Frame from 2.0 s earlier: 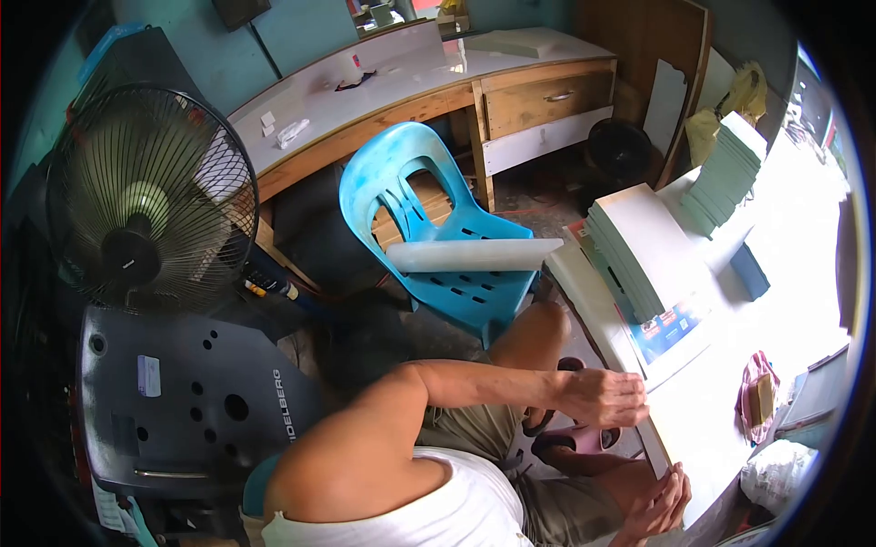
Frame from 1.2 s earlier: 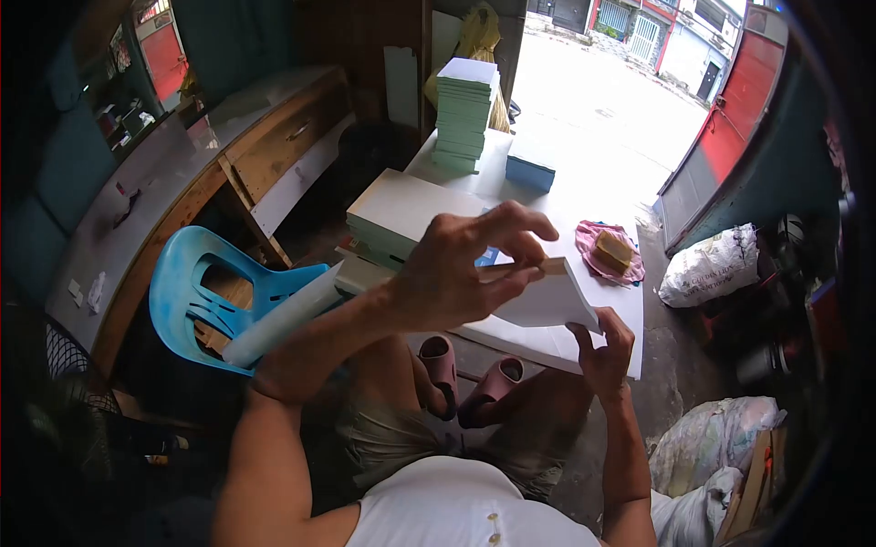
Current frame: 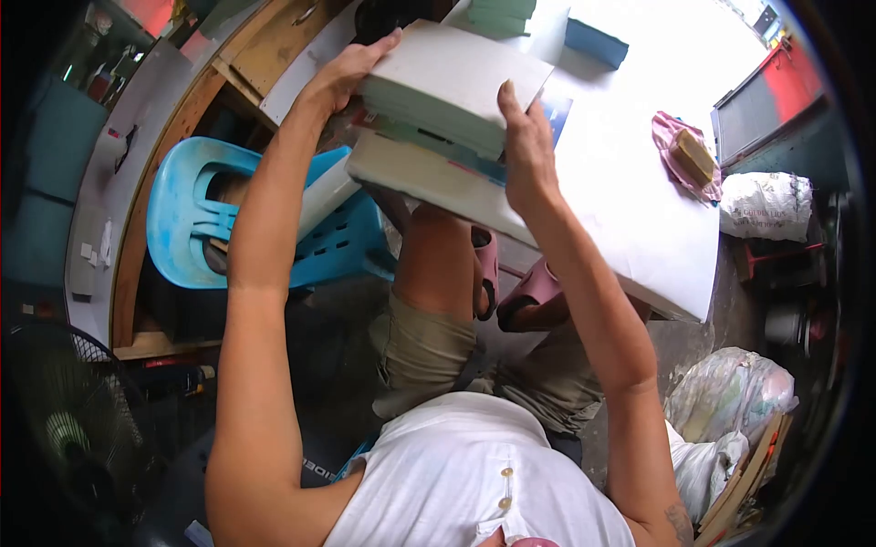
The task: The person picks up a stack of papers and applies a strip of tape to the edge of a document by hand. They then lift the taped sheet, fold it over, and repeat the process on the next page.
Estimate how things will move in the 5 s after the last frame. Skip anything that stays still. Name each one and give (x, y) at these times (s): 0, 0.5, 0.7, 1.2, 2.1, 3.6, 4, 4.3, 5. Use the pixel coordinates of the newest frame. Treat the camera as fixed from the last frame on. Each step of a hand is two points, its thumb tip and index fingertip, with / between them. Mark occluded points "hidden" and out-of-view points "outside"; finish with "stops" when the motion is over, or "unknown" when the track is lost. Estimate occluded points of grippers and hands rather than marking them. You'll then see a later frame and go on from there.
thick stack of taped booklets: (449, 96) (457, 82) (458, 81) (457, 99) (444, 62) (418, 63) (417, 150) (427, 106) (456, 60)
left hand: (400, 38)/(400, 65) (430, 48)/(388, 52) (430, 42)/(407, 67) (415, 42)/(420, 52) (377, 63)/outside (352, 76)/(366, 18) (335, 74)/(350, 8) (375, 25)/outside (417, 46)/(420, 28)
right hand: (505, 86)/(504, 96) (520, 114)/(538, 104) (520, 120)/(539, 111) (531, 117)/(519, 114) (515, 111)/(547, 61) (517, 54)/(517, 5) (534, 133)/(523, 102) (522, 92)/(510, 101) (507, 66)/(507, 95)

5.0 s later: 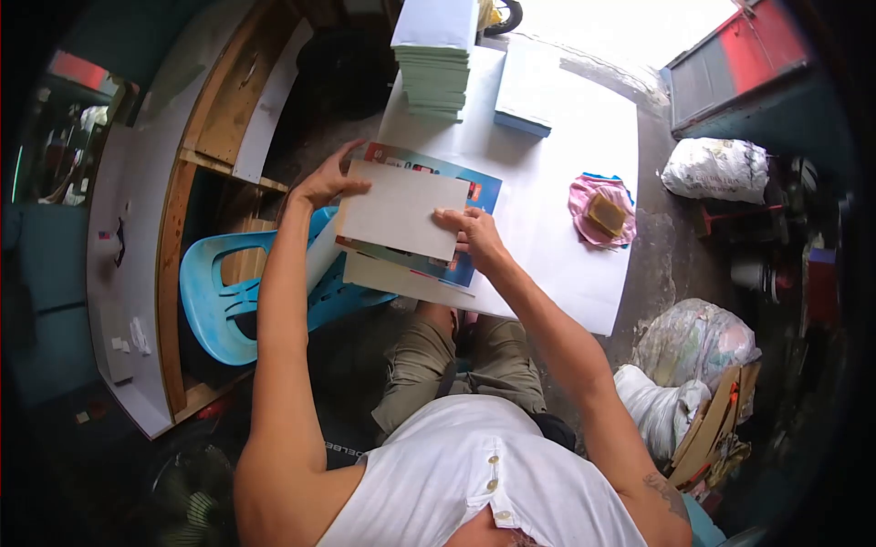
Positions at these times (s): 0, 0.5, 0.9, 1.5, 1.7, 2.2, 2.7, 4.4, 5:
thick stack of taped booklets: (402, 212) (499, 286) (744, 357) (788, 436) (777, 447) (747, 465) (710, 464) hidden hidden
left hand: (370, 189)/(366, 144) (418, 243)/(433, 233) (745, 394)/(773, 257) unknown
right hand: (439, 212)/(443, 215) (551, 304)/(567, 282) (709, 429)/(751, 364) (761, 431)/(763, 411) (752, 462)/(759, 444) (731, 492)/(731, 480) (708, 482)/(707, 472) unknown

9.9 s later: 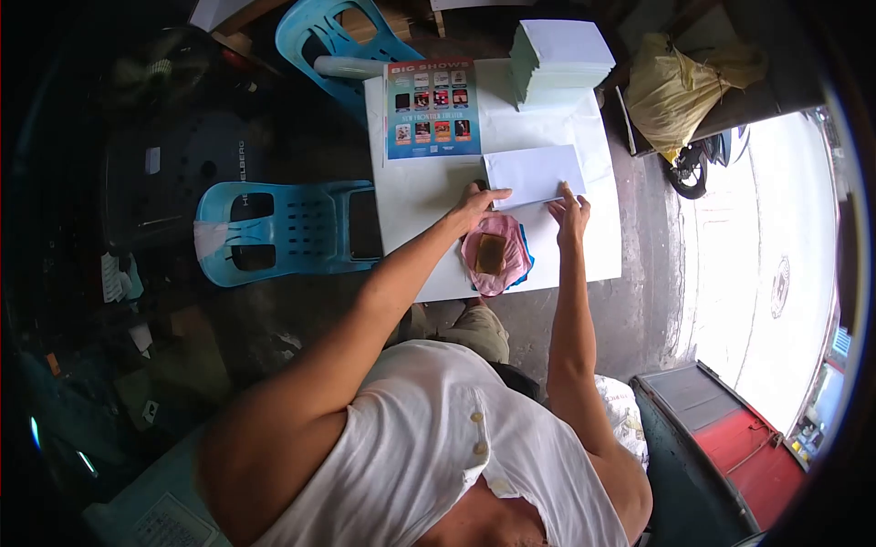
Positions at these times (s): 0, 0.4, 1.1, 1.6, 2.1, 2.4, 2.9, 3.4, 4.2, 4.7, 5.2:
short stack of blue and white forms: (534, 176) (541, 167) (526, 142) (531, 166) (539, 181) (539, 181) (539, 181) (539, 181) (539, 181) hidden hidden
white and blue form booklet: hidden hidden hidden hidden (537, 175) (542, 178) (514, 175) (377, 210) (411, 230) (409, 236) (401, 237)
left hand: (510, 194)/(501, 188) (457, 213)/(447, 197) (340, 327)/(338, 321) (345, 317)/(344, 309) (467, 204)/(468, 173) (489, 181)/(490, 163) (473, 184)/(475, 185) (355, 194)/(377, 192) (402, 195)/(418, 179) (390, 236)/(409, 232) (394, 230)/(405, 227)
right hand: (564, 185)/(577, 197) (559, 179)/(601, 167) (495, 186)/(513, 163) (498, 196)/(516, 173) (503, 209)/(525, 192) (511, 213)/(540, 219) (488, 196)/(511, 211) (392, 268)/(415, 268) (403, 271)/(422, 280) (388, 280)/(403, 286) (378, 267)/(384, 267)

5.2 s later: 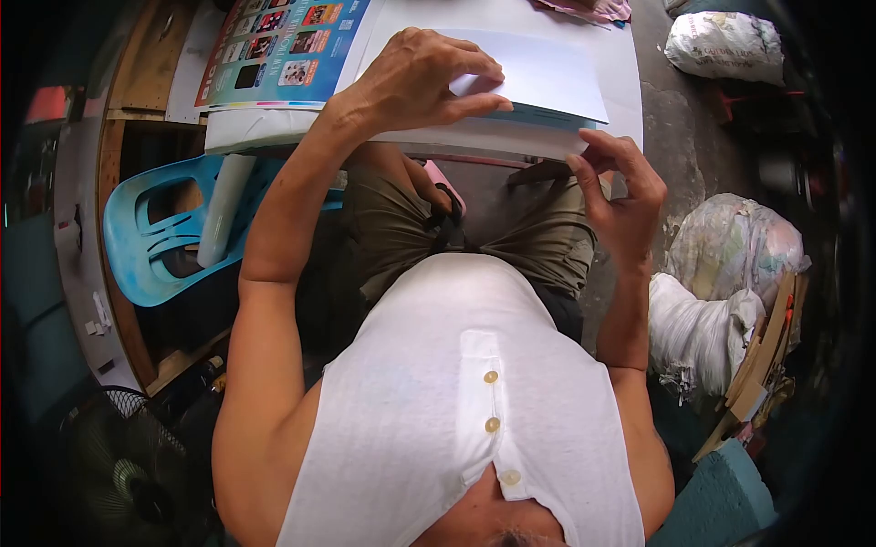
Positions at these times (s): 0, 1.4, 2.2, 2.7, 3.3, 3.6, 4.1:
white and blue form booklet: (517, 82) (483, 75) (512, 67) (488, 73) stops
left hand: (496, 105)/(494, 82) (423, 46)/(425, 45) (476, 101)/(463, 88) (461, 82)/(458, 69) (468, 107)/(465, 83) stops
right hand: (573, 160)/(584, 133) (488, 152)/(485, 131) (534, 106)/(550, 94) (535, 116)/(550, 98) (509, 116)/(519, 87) stops

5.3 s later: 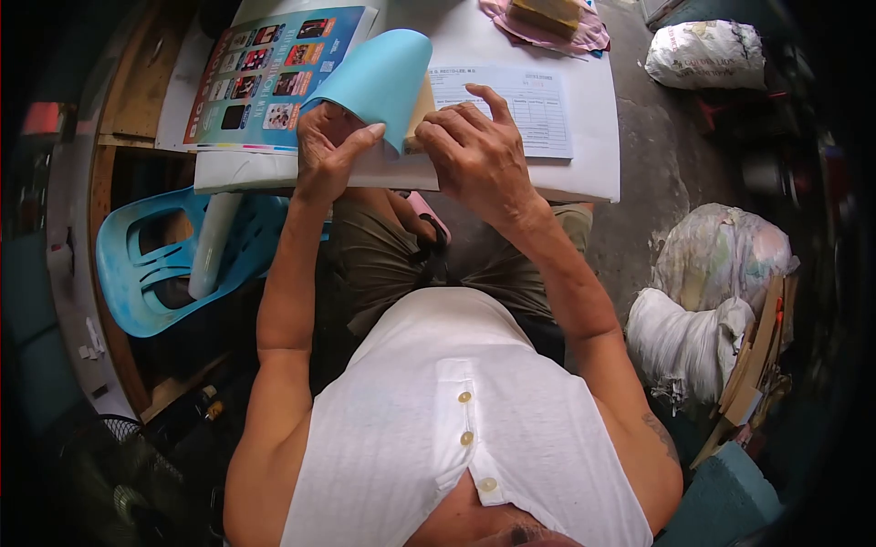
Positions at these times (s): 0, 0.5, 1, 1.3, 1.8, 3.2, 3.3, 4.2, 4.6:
white and blue form booklet: (479, 107) (478, 100) (461, 134) (433, 127) (456, 104) stops
strip of brown paper tape: (420, 112) (482, 242) (460, 233) (490, 197) (483, 220) (560, 11) (561, 11) (629, 40) outside
left hand: (377, 126)/(378, 105) (431, 132)/(452, 59) (426, 204)/(405, 125) (419, 211)/(396, 154) (468, 227)/(456, 146) (572, 80)/(568, 5) (570, 80)/(566, 7) (604, 67)/(626, 14) (614, 2)/outside
right hand: (433, 148)/(426, 136) (513, 233)/(499, 207) (494, 207)/(489, 204) (517, 166)/(507, 161) (513, 237)/(509, 227) (587, 20)/(585, 29) (585, 19)/(585, 28) (663, 76)/(668, 80) (650, 30)/(660, 23)

